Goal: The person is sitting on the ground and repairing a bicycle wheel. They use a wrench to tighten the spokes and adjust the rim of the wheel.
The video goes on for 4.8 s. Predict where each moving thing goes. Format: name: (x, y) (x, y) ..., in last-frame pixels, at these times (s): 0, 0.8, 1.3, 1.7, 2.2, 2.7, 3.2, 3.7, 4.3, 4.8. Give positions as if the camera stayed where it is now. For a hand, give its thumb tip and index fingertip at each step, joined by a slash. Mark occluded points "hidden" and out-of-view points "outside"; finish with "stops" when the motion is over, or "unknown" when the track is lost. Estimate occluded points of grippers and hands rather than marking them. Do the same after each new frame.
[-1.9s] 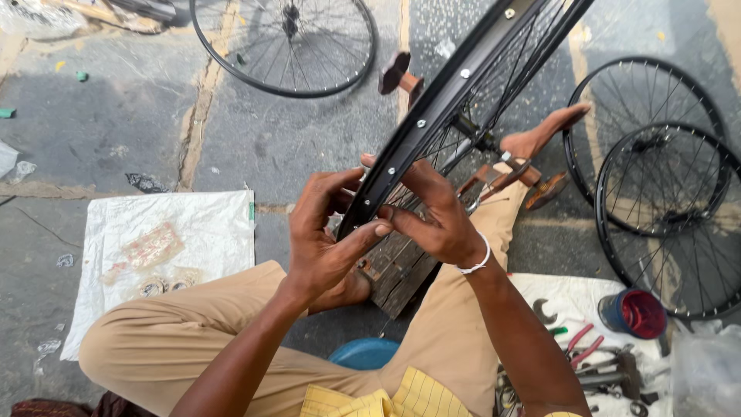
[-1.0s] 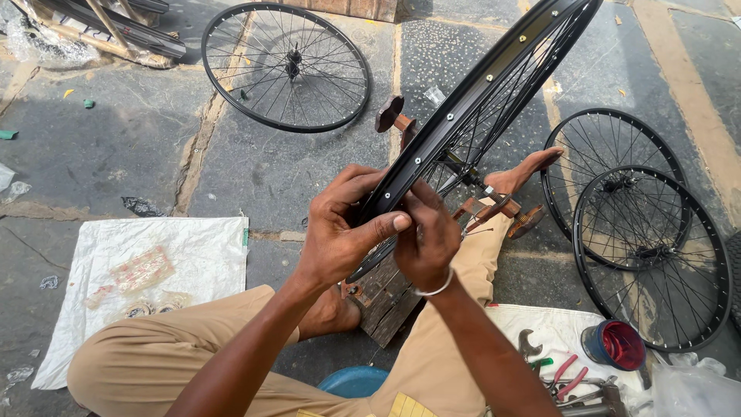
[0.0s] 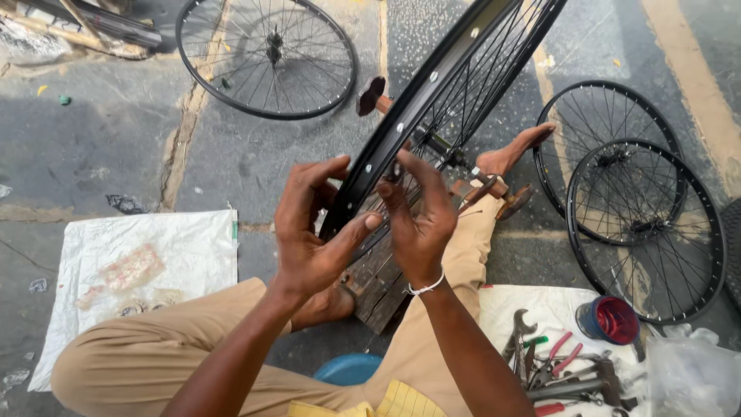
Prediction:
black spoked bicycle wheel: (438, 122) (451, 131) (445, 128) (390, 184) (374, 204) (362, 213) (355, 216) (358, 213) (362, 211) (370, 194)
small round metal spoke wrench: (395, 171) (402, 210) (428, 234) (441, 246) (398, 250) (392, 248) stops
left hand: (378, 219)/(344, 166) (385, 215)/(367, 175) (456, 136)/(440, 55) (277, 222)/(304, 228) (294, 245)/(303, 257) (331, 275)/(336, 284) (336, 276)/(340, 288) (353, 279)/(344, 266) (352, 276)/(344, 258) (346, 235)/(336, 215)
right hand: (384, 193)/(402, 167) (366, 201)/(396, 181) (453, 151)/(461, 144) (442, 244)/(446, 245) (393, 258)/(400, 250) (389, 256)/(393, 248) stops

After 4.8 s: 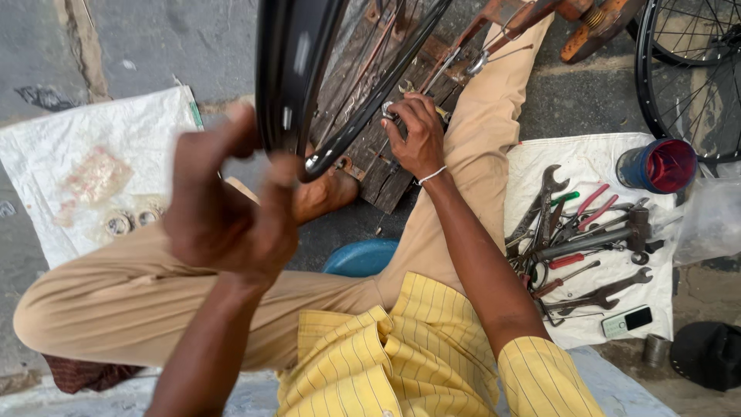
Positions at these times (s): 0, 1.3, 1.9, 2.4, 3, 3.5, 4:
black spoked bicycle wheel: (324, 64) (356, 56) outside outside outside (465, 18) (339, 73)
small round metal spoke wrench: (390, 110) (392, 115) hidden hidden hidden (516, 60) (393, 132)
left hand: (296, 153)/(263, 124) (316, 186)/(286, 160) (357, 193)/(289, 101) (389, 224)/(371, 89) (398, 164)/(338, 36) (355, 38)/outside (272, 155)/(282, 162)
right hand: (388, 121)/(393, 111) (384, 126)/(391, 114) (348, 160)/(338, 106) (348, 182)/(383, 106) (355, 83)/outside (488, 102)/(509, 79) (391, 144)/(396, 132)

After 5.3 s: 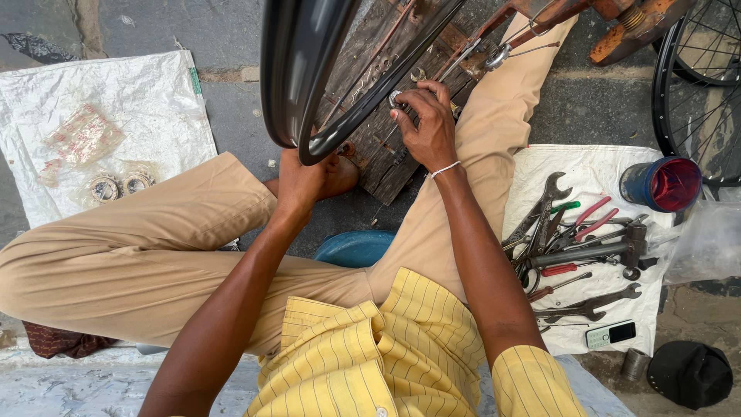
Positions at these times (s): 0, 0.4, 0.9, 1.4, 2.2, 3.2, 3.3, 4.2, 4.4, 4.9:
black spoked bicycle wheel: (336, 58) (338, 58) (331, 58) (365, 43) (368, 35) hidden hidden outside (406, 29) (364, 65)
small round metal spoke wrench: (397, 101) (398, 101) (395, 101) (403, 100) (376, 119) (425, 130) (436, 122) (518, 61) (479, 108) (401, 126)
left hand: (331, 142)/(335, 153) (351, 147)/(335, 127) (316, 144)/(309, 129) (350, 93)/(323, 66) (325, 176)/(272, 126) (438, 159)/outside (431, 166)/(428, 0) (486, 82)/outside (231, 126)/(293, 97) (281, 130)/(297, 144)
right hand: (393, 112)/(398, 100) (393, 113)/(398, 102) (396, 112)/(400, 101) (400, 112)/(405, 102) (377, 135)/(383, 114) (382, 108)/(454, 6) (388, 108)/(443, 38) (482, 93)/(526, 74) (470, 121)/(478, 109) (396, 138)/(402, 126)

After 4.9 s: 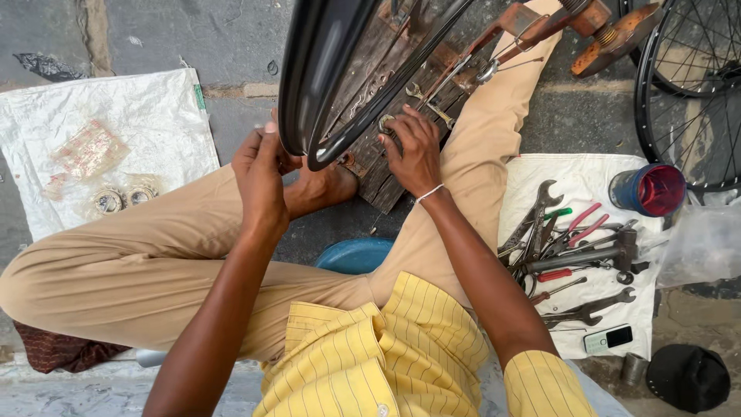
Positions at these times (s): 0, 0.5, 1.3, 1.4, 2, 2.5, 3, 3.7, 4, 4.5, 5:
black spoked bicycle wheel: (347, 64) (312, 97) (306, 99) (308, 98) (316, 96) (333, 86) (326, 92) (392, 38) outside hidden outside
small round metal spoke wrench: (387, 124) (383, 120) (385, 119) (385, 119) (387, 120) (384, 118) (387, 120) (389, 124) (391, 128) (399, 143) (538, 85)
left hand: (270, 126)/(286, 140) (321, 153)/(329, 167) (349, 159)/(325, 130) (349, 155)/(331, 130) (343, 155)/(325, 134) (334, 116)/(283, 73) (350, 158)/(330, 137) (339, 184)/(275, 123) (368, 181)/(313, 88) (396, 172)/(364, 25) (369, 126)/(343, 22)
right hand: (382, 136)/(388, 125) (378, 132)/(385, 122) (379, 131)/(385, 121) (379, 132)/(386, 122) (381, 131)/(387, 121) (381, 131)/(387, 121) (380, 132)/(386, 122) (355, 156)/(350, 136) (354, 140)/(351, 90) (359, 149)/(400, 80) (509, 116)/(529, 99)

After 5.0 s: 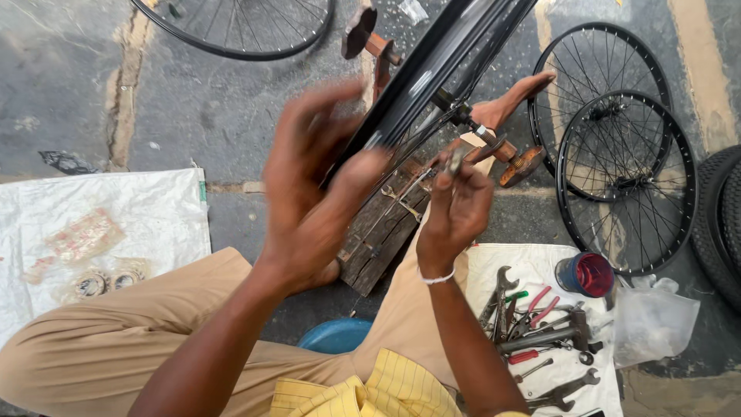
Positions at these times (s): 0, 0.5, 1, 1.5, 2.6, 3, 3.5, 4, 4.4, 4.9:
black spoked bicycle wheel: (431, 93) (396, 102) (416, 124) (404, 135) (397, 137) (393, 138) (358, 133) (361, 133) (361, 131) (340, 131)
small round metal spoke wrench: (455, 162) (384, 219) (379, 218) (379, 217) (378, 217) (344, 226) (308, 242) (312, 239) (313, 238) (344, 251)
left hand: (360, 165)/(347, 115) (319, 138)/(311, 136) (333, 181)/(328, 184) (337, 179)/(325, 185) (337, 176)/(323, 187) (332, 175)/(320, 185) (329, 177)/(314, 188) (316, 188)/(282, 186) (307, 179)/(279, 176) (293, 191)/(264, 194)
right hand: (439, 180)/(452, 171) (380, 222)/(385, 224) (375, 222)/(380, 224) (375, 221)/(380, 223) (374, 221)/(379, 223) (338, 235)/(347, 230) (293, 243)/(313, 236) (300, 229)/(314, 235) (305, 229)/(317, 231) (310, 242)/(338, 254)

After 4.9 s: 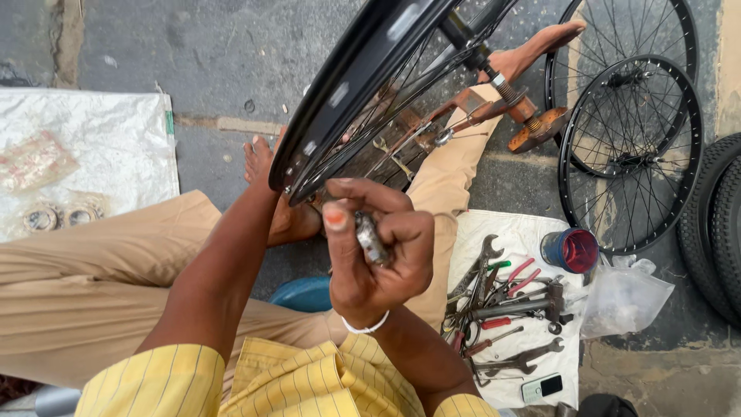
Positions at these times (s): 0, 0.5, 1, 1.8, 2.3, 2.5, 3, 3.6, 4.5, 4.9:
black spoked bicycle wheel: (382, 83) (380, 78) (383, 84) (425, 68) (694, 13) (709, 24) (660, 38) outside (661, 39) (676, 27)
small round metal spoke wrench: (369, 237) (302, 224) (322, 199) (369, 173) hidden hidden hidden (507, 157) hidden hidden
left hand: (291, 136)/(258, 135) (284, 133)/(258, 130) (288, 130)/(256, 127) (304, 149)/(305, 161) (467, 234)/(465, 128) (487, 231)/(484, 146) (475, 229)/(467, 128) (484, 251)/(478, 95) (475, 223)/(470, 139) (471, 233)/(472, 133)
right hand: (330, 222)/(359, 239) (282, 196)/(311, 217) (314, 190)/(328, 195) (367, 190)/(382, 171) (473, 212)/(471, 124) (486, 203)/(481, 126) (462, 170)/(516, 152) (493, 184)/(527, 156) (458, 163)/(504, 135) (450, 189)/(489, 161)

